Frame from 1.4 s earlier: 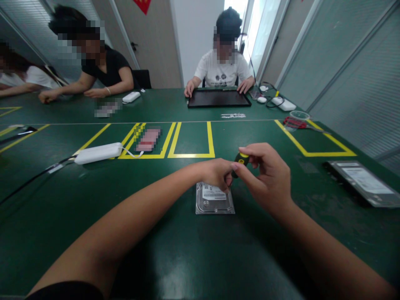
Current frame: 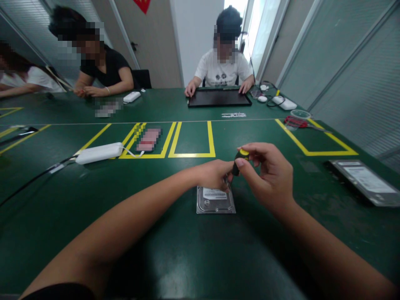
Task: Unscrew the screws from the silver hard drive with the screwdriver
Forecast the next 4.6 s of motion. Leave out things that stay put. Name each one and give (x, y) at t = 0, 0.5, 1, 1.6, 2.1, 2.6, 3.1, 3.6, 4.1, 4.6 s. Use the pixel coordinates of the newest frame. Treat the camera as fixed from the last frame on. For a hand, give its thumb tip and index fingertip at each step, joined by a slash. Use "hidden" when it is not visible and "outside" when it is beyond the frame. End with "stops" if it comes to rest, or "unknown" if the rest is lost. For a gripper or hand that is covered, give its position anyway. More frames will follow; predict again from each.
black and yellow screwdriver: (239, 163) (240, 166) (236, 164) (242, 161) (254, 159) (250, 170) (250, 168) (250, 168) (251, 174) (254, 174)
left hand: (229, 191)/(236, 179) (221, 199)/(220, 192) (213, 217)/(217, 210) (212, 217)/(218, 197) (213, 215)/(218, 196) (213, 214)/(219, 195) (211, 213)/(217, 196) (217, 216)/(217, 199) (218, 216)/(219, 194) (216, 217)/(220, 194)
right hand: (240, 161)/(243, 149) (244, 160)/(240, 149) (238, 163)/(242, 143) (240, 162)/(242, 153) (252, 166)/(251, 153) (257, 181)/(246, 172) (260, 182)/(247, 174) (263, 184)/(246, 175) (260, 186)/(245, 174) (261, 182)/(250, 173)

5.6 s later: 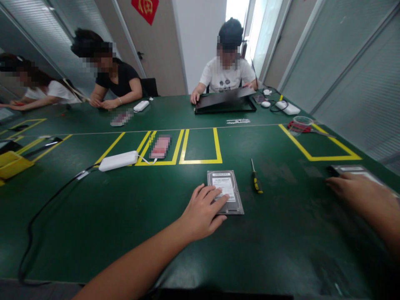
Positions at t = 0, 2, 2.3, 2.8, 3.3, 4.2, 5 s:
left hand: (224, 217)/(229, 198) (225, 218)/(230, 198) (220, 206)/(223, 196) (222, 205)/(227, 201) (219, 203)/(225, 200) (213, 202)/(217, 201) (212, 210)/(213, 213)
right hand: (330, 187)/(329, 185) (287, 181)/(287, 181) (233, 193)/(232, 198) (225, 199)/(225, 204) (228, 200)/(222, 205) (224, 213)/(217, 204) (223, 213)/(219, 207)

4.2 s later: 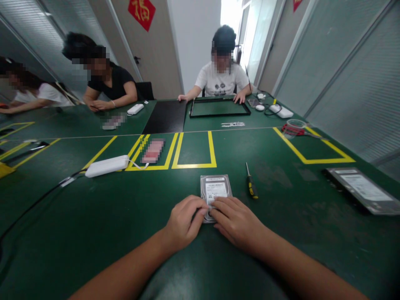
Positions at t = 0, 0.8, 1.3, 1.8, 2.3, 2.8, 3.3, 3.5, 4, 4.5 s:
left hand: (204, 211)/(208, 210) (202, 219)/(205, 223) (203, 217)/(205, 221) (204, 217)/(206, 220) (204, 215)/(207, 218) (204, 214)/(206, 217) (207, 212)/(207, 215) (207, 211)/(207, 214) (207, 210)/(208, 212) (203, 202)/(203, 204)
right hand: (216, 223)/(209, 213) (216, 222)/(211, 216) (216, 219)/(211, 214) (216, 216)/(211, 210) (217, 214)/(211, 209) (218, 213)/(212, 207) (219, 212)/(213, 206) (219, 210)/(213, 205) stops

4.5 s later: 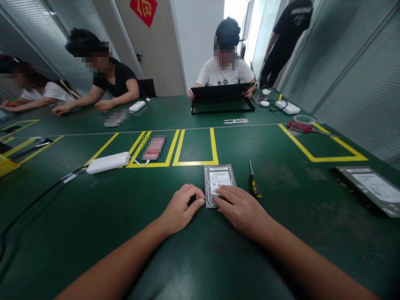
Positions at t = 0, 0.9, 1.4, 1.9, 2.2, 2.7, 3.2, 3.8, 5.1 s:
left hand: (203, 200)/(203, 202) (206, 206)/(208, 208) (206, 206)/(207, 207) (207, 206)/(208, 208) (207, 205)/(208, 208) (206, 206)/(208, 208) (205, 208)/(210, 208) (206, 206)/(208, 208) (204, 208)/(206, 208)
right hand: (221, 207)/(215, 201) (220, 207)/(214, 200) (220, 206)/(214, 200) (220, 207)/(214, 200) (220, 206)/(213, 199) (220, 206)/(213, 200) (221, 207)/(213, 200) (221, 208)/(213, 200) (253, 189)/(257, 186)

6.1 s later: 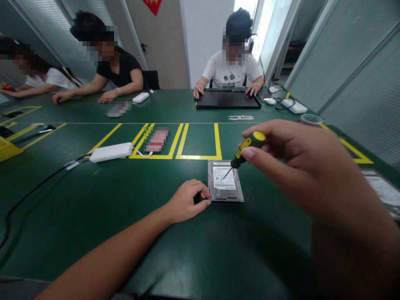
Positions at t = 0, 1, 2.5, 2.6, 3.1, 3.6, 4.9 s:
black and yellow screwdriver: (242, 155) (219, 174) (216, 178) stops
right hand: (245, 149)/(244, 143) (220, 171)/(220, 169) (218, 181)/(211, 171) (215, 180)/(211, 170) (218, 175)/(215, 167) (212, 178)/(217, 170) (220, 173)/(211, 166)

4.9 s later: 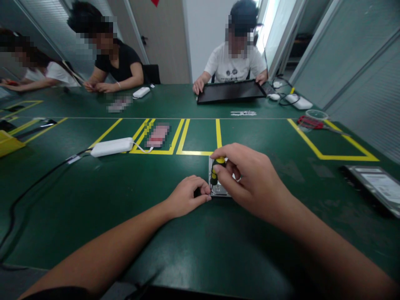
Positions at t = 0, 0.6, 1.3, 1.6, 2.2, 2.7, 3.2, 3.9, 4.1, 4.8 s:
right hand: (220, 167)/(212, 160) (214, 171)/(212, 164) (219, 171)/(210, 163) (217, 170)/(215, 164) (220, 168)/(219, 163) (219, 168)/(218, 164) (219, 173)/(213, 162) (220, 172)/(215, 165) (214, 173)/(214, 167) (216, 171)/(215, 164)

